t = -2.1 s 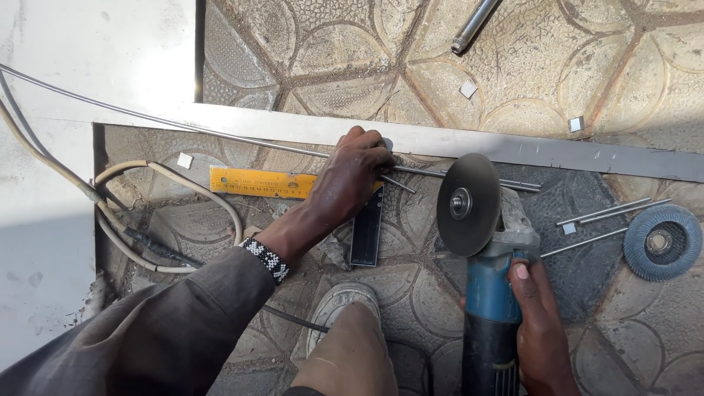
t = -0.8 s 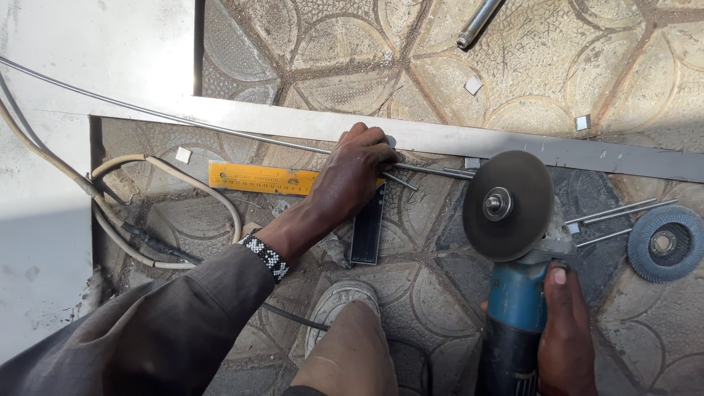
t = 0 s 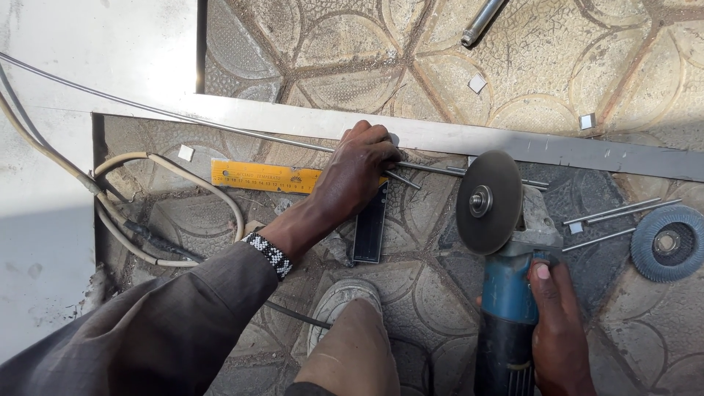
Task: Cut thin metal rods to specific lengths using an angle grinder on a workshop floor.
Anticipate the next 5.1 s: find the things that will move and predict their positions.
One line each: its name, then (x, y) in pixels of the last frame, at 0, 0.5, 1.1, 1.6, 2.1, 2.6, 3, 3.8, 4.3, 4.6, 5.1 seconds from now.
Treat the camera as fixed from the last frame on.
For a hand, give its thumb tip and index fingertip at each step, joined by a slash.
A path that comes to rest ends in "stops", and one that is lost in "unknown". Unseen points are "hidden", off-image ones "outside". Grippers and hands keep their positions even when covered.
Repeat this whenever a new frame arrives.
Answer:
blue angle grinder: (510, 275) (512, 275) (584, 297) (574, 294) (575, 292) (588, 308) (602, 342) (628, 382) (622, 385) stops
long thin metal rod: (269, 137) (271, 138) (283, 142) (285, 141) (286, 142) (285, 142) (296, 143) (386, 160) stops
short thin metal rod: (460, 169) (460, 169) (460, 169) (460, 169) (460, 169) (460, 169) (483, 187) (528, 221) (548, 176) stops
left hand: (395, 161)/(400, 168) (394, 160)/(401, 169) (395, 161)/(401, 166) (397, 161)/(401, 167) (397, 162)/(403, 167) (397, 162)/(401, 166) (414, 163)/(427, 165) (470, 214)/(486, 211) (491, 157)/(497, 164) (492, 160)/(494, 164) (493, 163)/(493, 164)
right hand: (542, 269)/(519, 258) (544, 267)/(523, 248) (628, 292)/(599, 274) (611, 286)/(589, 258) (611, 282)/(592, 254) (633, 304)/(594, 289) (652, 350)/(601, 323) outside/(598, 367) outside/(604, 363) outside/(604, 361) outside/(612, 364)

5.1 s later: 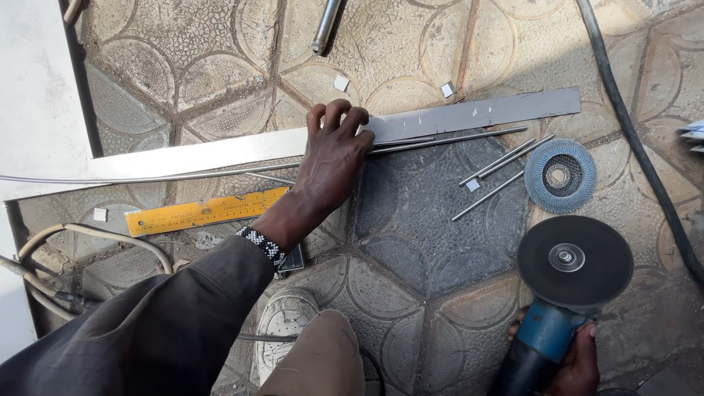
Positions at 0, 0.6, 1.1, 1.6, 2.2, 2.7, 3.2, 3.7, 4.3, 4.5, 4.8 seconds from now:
short thin metal rod: (384, 144) (384, 144) (382, 146) (382, 146) (386, 144) (391, 147) (390, 150) (397, 150) stops
left hand: (361, 146)/(359, 147) (360, 145)/(365, 147) (359, 146)/(366, 150) (358, 146)/(365, 149) (363, 141)/(368, 152) (372, 145)/(376, 155) (381, 146)/(374, 156) (372, 153)/(382, 156) (370, 150)/(388, 153) (375, 159)/(378, 161) (378, 153)/(382, 162)

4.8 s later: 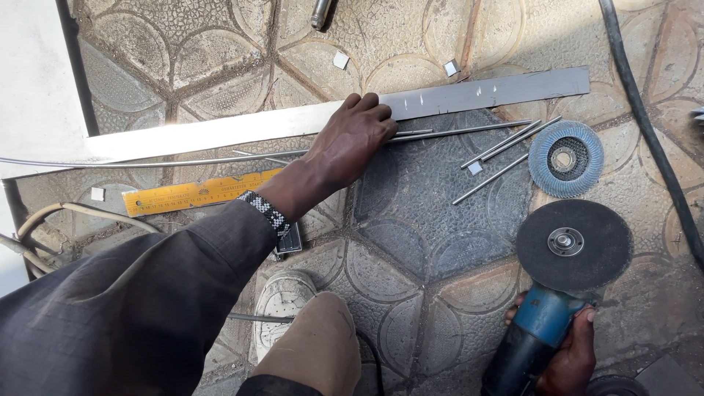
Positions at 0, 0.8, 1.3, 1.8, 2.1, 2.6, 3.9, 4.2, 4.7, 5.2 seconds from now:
blue angle grinder: (547, 304) (546, 303) (518, 290) (490, 257) (419, 232) (380, 215) (398, 217) (396, 216) (447, 223) (460, 216)
long thin metal rod: (264, 156) (256, 157) (234, 155) (231, 154) (230, 156) (212, 155) (211, 157) (211, 157) (213, 157) (220, 157)
short thin metal rod: (397, 133) (383, 136) stops
left hand: (377, 134)/(381, 143) (332, 114)/(341, 109) (286, 156)/(289, 153) (285, 152)/(282, 160) (282, 149)/(286, 160) (268, 161)/(268, 165) (269, 162)/(268, 166) (269, 163)/(266, 165) (269, 161)/(269, 163) (279, 152)/(282, 161)
right hand: (594, 314)/(534, 289) (591, 313)/(533, 290) (565, 292)/(513, 259) (527, 242)/(483, 229) (447, 204)/(420, 213) (392, 196)/(389, 185) (412, 198)/(413, 180) (411, 196)/(406, 185) (472, 202)/(471, 177) (482, 192)/(475, 180)

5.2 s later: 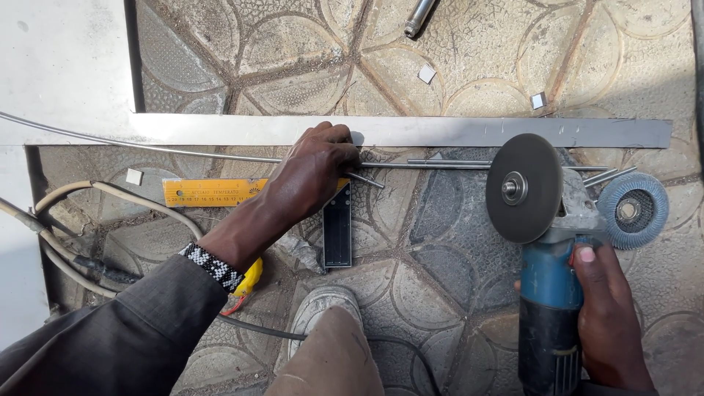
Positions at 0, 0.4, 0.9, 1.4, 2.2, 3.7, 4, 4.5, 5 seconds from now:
blue angle grinder: (550, 264) (548, 259) (577, 273) (613, 331) (609, 315) (599, 283) (590, 276) (594, 270) (599, 267)
long thin metal rod: (297, 162) (296, 160) (300, 160) (324, 174) (332, 184) (319, 178) (318, 177) (312, 178) (303, 178)
left hand: (354, 163)/(356, 173) (348, 166)/(351, 174) (355, 167)/(359, 172) (382, 172)/(393, 182) (369, 191)/(380, 191) (371, 184)/(369, 181) (371, 182)/(367, 182) stops
right hand: (588, 247)/(567, 228) (583, 242)/(563, 224) (627, 261)/(571, 244) (678, 326)/(619, 269) (645, 298)/(615, 259) (638, 259)/(604, 246) (627, 248)/(617, 222) (629, 244)/(605, 216) (635, 238)/(612, 211)

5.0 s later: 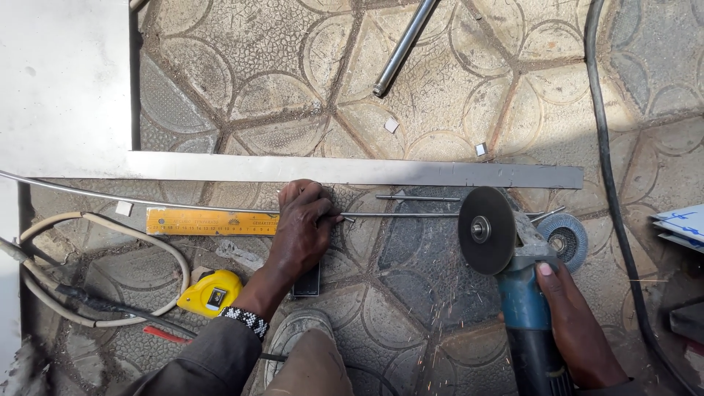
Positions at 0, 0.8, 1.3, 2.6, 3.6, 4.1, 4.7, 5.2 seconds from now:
blue angle grinder: (523, 288) (524, 289) (522, 283) (529, 331) (520, 290) (549, 330) outside outside
long thin metal rod: (284, 213) (280, 212) (278, 212) (271, 242) (267, 209) (223, 204) (295, 211) (309, 212)
left hand: (340, 217)/(336, 219) (339, 216)/(337, 216) (337, 217)/(333, 219) (336, 245)/(336, 248) (337, 216)/(335, 217) (345, 220)/(338, 217) (403, 216)/(407, 213) (438, 256)/(466, 253)
right hand: (543, 264)/(532, 243) (544, 266)/(523, 255) (543, 259)/(531, 238) (560, 252)/(546, 228) (535, 263)/(518, 244) (582, 320)/(531, 324) outside outside

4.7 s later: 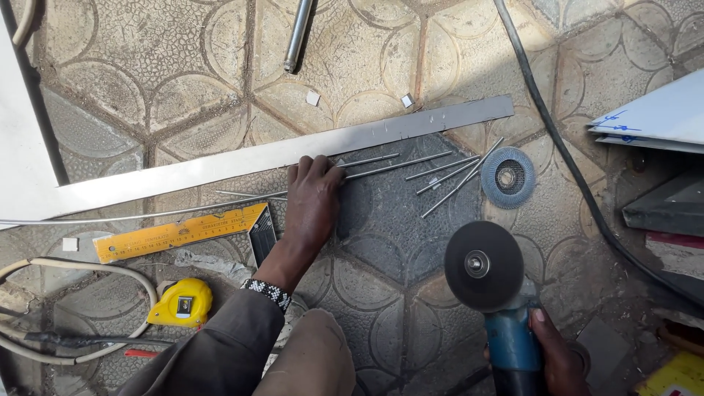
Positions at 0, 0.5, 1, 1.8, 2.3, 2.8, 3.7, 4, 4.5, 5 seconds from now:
blue angle grinder: (510, 328) (523, 344) (519, 350) (487, 293) (438, 232) (435, 226) (437, 215) (434, 223) stops
long thin metal rod: (231, 204) (245, 200) (245, 200) (195, 210) (186, 207) (187, 207) (153, 213) (149, 217) (141, 220) (138, 219)
left hand: (339, 181)/(342, 178) (385, 212)/(408, 201) (384, 217)/(403, 197) (272, 198)/(271, 196) (272, 192)/(272, 190) (274, 192)/(273, 192) (272, 192)/(270, 196) (272, 195)/(270, 198) (265, 196)/(266, 200) (260, 196)/(263, 203)
right hand: (538, 307)/(490, 324) (561, 329)/(500, 343) (556, 337)/(501, 342) (510, 269)/(489, 238) (444, 201)/(459, 184) (442, 193)/(449, 180) (439, 182)/(463, 172) (434, 191)/(449, 175) (427, 195)/(452, 179) (430, 195)/(435, 179)

